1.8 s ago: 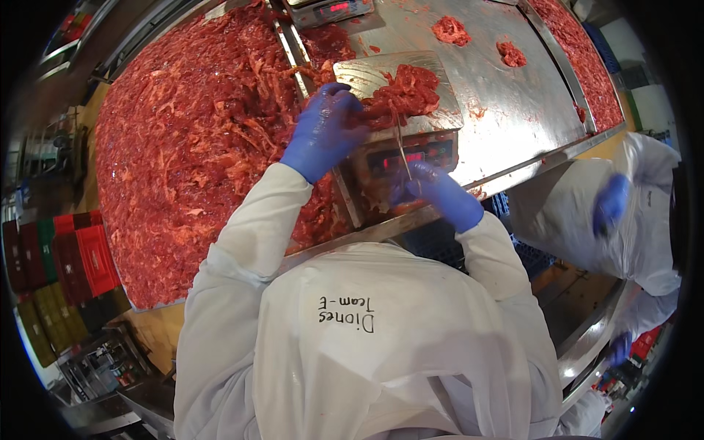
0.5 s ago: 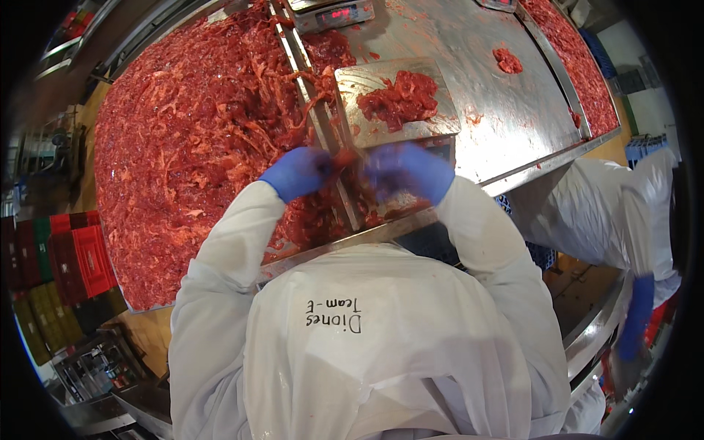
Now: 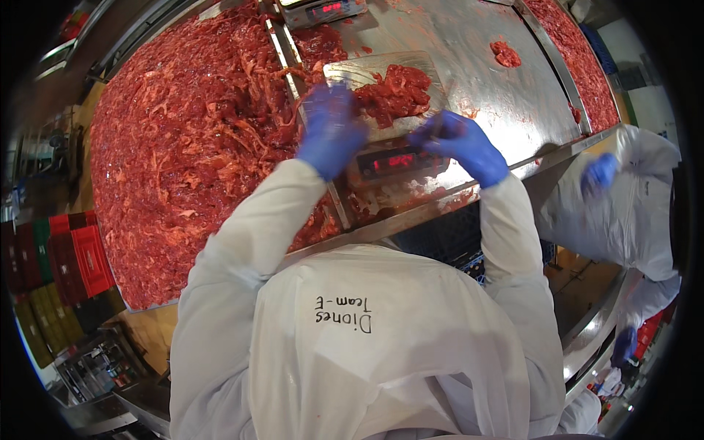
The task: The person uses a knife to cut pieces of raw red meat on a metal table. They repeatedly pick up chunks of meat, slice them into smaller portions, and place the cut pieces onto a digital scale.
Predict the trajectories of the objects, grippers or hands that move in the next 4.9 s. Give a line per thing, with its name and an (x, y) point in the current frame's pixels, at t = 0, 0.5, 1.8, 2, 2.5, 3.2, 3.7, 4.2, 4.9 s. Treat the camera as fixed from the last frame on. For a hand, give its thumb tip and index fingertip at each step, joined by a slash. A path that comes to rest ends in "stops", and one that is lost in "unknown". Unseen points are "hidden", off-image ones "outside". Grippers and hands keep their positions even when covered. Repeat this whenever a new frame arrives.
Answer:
metal scissors: (431, 123) (419, 58) (411, 153) (383, 143) (363, 205) (385, 141) (357, 213) (428, 84) (398, 190)
portion of raw red meat: (394, 95) (452, 69) (474, 97) (474, 97) hidden hidden hidden hidden hidden
portion of raw red meat: hidden (303, 173) (393, 100) (391, 94) (391, 94) (400, 94) (399, 95) (426, 93) (479, 97)
left hand: (358, 122)/(352, 75) (302, 192)/(301, 177) (364, 149)/(353, 138) (355, 144)/(351, 136) (267, 156)/(261, 147) (348, 121)/(348, 110) (283, 158)/(282, 152) (394, 105)/(406, 79) (305, 202)/(304, 194)
right hand: (425, 142)/(419, 128) (405, 68)/(419, 52) (426, 165)/(410, 178) (387, 153)/(378, 160) (380, 224)/(369, 218) (392, 166)/(383, 161) (373, 224)/(370, 225) (405, 124)/(400, 109) (400, 198)/(399, 177)

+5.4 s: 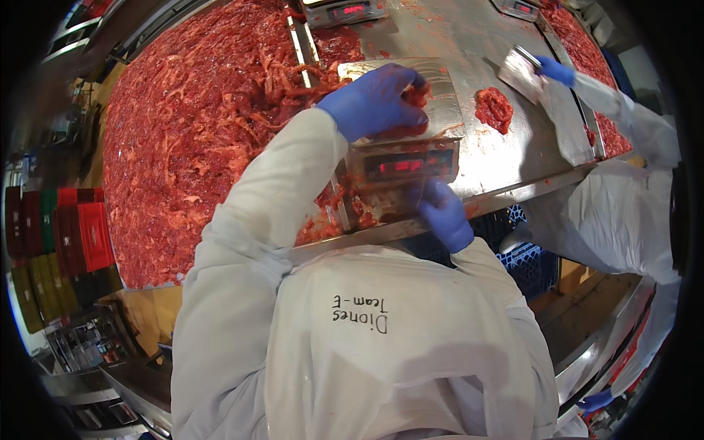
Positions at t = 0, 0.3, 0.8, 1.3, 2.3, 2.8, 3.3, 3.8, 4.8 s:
metal scissors: (421, 189) (400, 139) (393, 135) (383, 123) (432, 183) (436, 92) (454, 60) (468, 70) (365, 133)
portion of raw red meat: (411, 101) (403, 108) (409, 104) (409, 99) (407, 102) (420, 91) (483, 100) (491, 100) (491, 100)
portion of raw red meat: hidden hidden hidden hidden hidden hidden (307, 162) (410, 60) (401, 98)
left hand: (410, 103)/(410, 83) (364, 120)/(364, 107) (361, 131)/(356, 123) (358, 112)/(353, 112) (317, 182)/(319, 177) (391, 119)/(397, 77) (314, 179)/(308, 169) (408, 77)/(406, 55) (347, 140)/(342, 136)
right hand: (414, 201)/(416, 187) (405, 170)/(405, 166) (398, 142)/(387, 156) (385, 125)/(376, 135) (438, 219)/(428, 211) (416, 135)/(410, 119) (430, 77)/(442, 65) (456, 81)/(441, 69) (378, 128)/(363, 148)

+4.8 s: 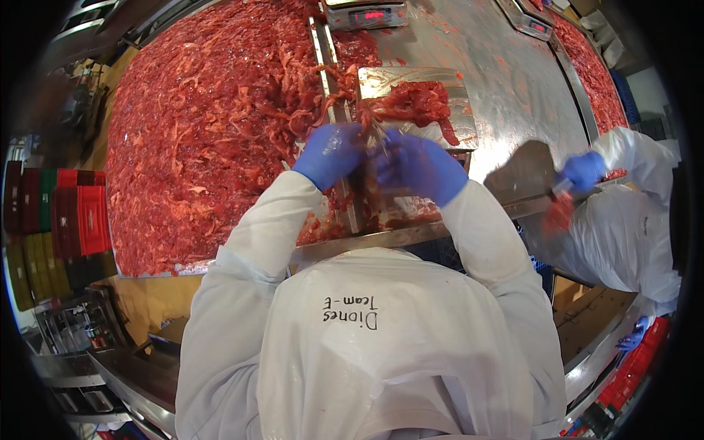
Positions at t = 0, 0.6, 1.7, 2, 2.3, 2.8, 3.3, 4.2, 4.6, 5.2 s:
metal scissors: (380, 137) (527, 153) (489, 160) (476, 173) (451, 111) (463, 158) (488, 173) (467, 138) (490, 145) (449, 167)
portion of raw red meat: (416, 106) (426, 104) (426, 104) (426, 104) (428, 97) (506, 99) stops
portion of raw red meat: hidden hidden hidden hidden hidden hidden hidden (308, 160) (420, 104) (431, 105)
left hand: (359, 143)/(354, 139) (245, 139)/(236, 108) (342, 123)/(341, 109) (354, 158)/(352, 151) (360, 133)/(355, 123) (388, 157)/(388, 154) (327, 112)/(315, 81) (300, 165)/(305, 157) (391, 99)/(399, 81) (329, 133)/(338, 120)
right hand: (393, 134)/(376, 152) (501, 174)/(501, 163) (460, 183)/(462, 170) (471, 185)/(470, 174) (425, 133)/(425, 122) (439, 186)/(440, 169) (477, 179)/(479, 171) (441, 152)/(450, 129) (462, 165)/(465, 151) (454, 186)/(444, 187)

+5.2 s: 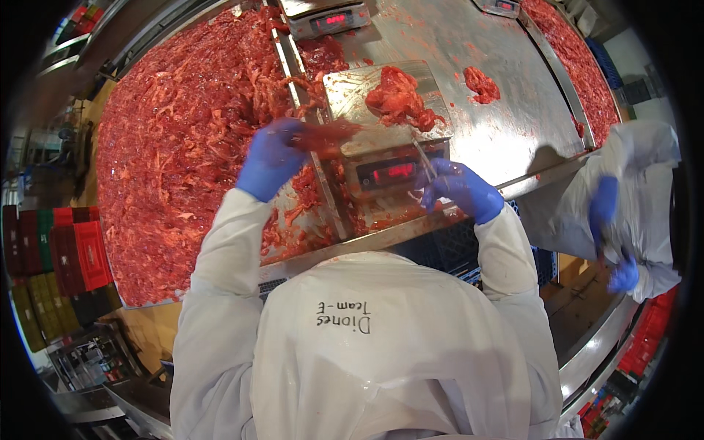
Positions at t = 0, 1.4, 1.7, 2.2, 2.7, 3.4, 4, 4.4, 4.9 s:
metal scissors: (426, 162) (422, 203) (415, 109) (434, 80) (396, 199) (411, 193) (456, 151) (474, 161) (417, 92)
portion of raw red meat: (399, 100) (399, 100) (400, 100) (459, 87) (463, 110) hidden hidden hidden hidden
portion of raw red meat: hidden hidden hidden (292, 150) (335, 134) (390, 101) (390, 101) (390, 101) (395, 98)
left hand: (302, 145)/(309, 131) (253, 165)/(251, 156) (387, 124)/(394, 89) (306, 168)/(295, 157) (339, 140)/(338, 136) (326, 202)/(325, 197) (351, 140)/(350, 125) (248, 161)/(248, 147) (350, 136)/(354, 98)
right hand: (433, 180)/(424, 182) (422, 221)/(414, 210) (411, 143)/(404, 129) (414, 92)/(425, 76) (395, 219)/(397, 201) (403, 213)/(406, 199) (446, 176)/(443, 162) (466, 186)/(463, 173) (397, 130)/(394, 118)

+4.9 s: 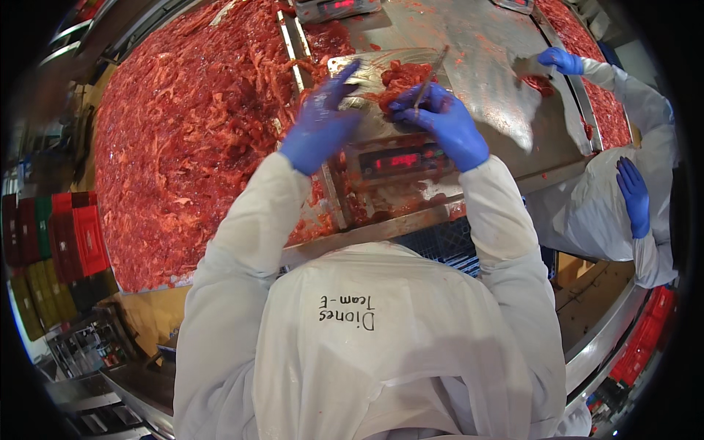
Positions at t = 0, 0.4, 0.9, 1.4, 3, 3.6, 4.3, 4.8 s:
metal scissors: (428, 81) (442, 141) (473, 158) (356, 169) (407, 191) (404, 142) (390, 132) (424, 106)
portion of raw red meat: hidden hidden hidden hidden (415, 60) (383, 87) stops
left hand: (355, 123)/(361, 83) (323, 207)/(326, 201) (321, 200)/(318, 196) (310, 130)/(309, 109) (410, 77)/(422, 62) (333, 143)/(322, 133) (288, 156)/(286, 139) (361, 91)/(365, 55)
right hand: (405, 119)/(402, 107) (426, 175)/(424, 159) (451, 184)/(452, 171) (361, 185)/(353, 153) (401, 214)/(408, 192) (413, 164)/(404, 173) (395, 157)/(383, 162) (415, 137)/(412, 125)

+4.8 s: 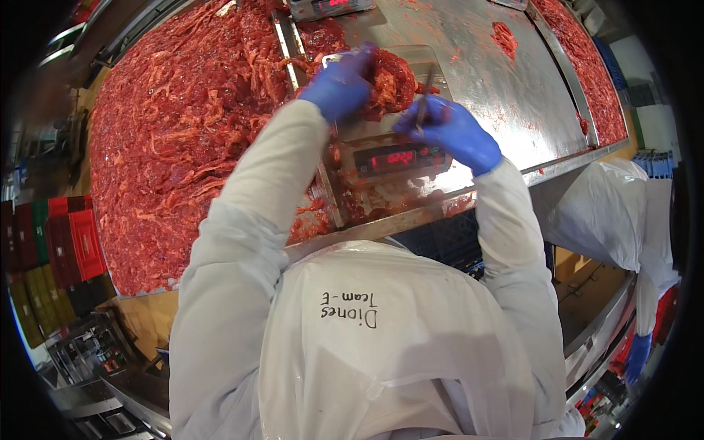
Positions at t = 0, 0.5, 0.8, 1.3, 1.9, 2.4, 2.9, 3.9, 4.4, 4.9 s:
metal scissors: (424, 101) (418, 65) (454, 113) (484, 99) (422, 128) (452, 149) (461, 132) (355, 195) (426, 96) (442, 68)
portion of raw red meat: (387, 84) (455, 77) (485, 101) (485, 101) (485, 101) (485, 101) (485, 101) hidden hidden hidden
portion of raw red meat: hidden hidden (308, 180) (389, 91) (398, 81) (401, 83) (401, 83) (401, 83) (413, 75) (470, 79)
left hand: (360, 87)/(365, 51) (304, 160)/(298, 133) (314, 186)/(316, 173) (386, 88)/(383, 64) (353, 98)/(350, 89) (367, 105)/(366, 90) (293, 76)/(292, 62) (265, 149)/(264, 138) (390, 100)/(403, 67) (265, 127)/(244, 115)
right hand: (415, 131)/(411, 120) (399, 79)/(408, 60) (430, 129)/(439, 105) (453, 122)/(453, 108) (416, 131)/(404, 136) (452, 178)/(435, 173) (453, 134)/(440, 133) (371, 214)/(365, 209) (425, 132)/(418, 120) (424, 78)/(434, 61)

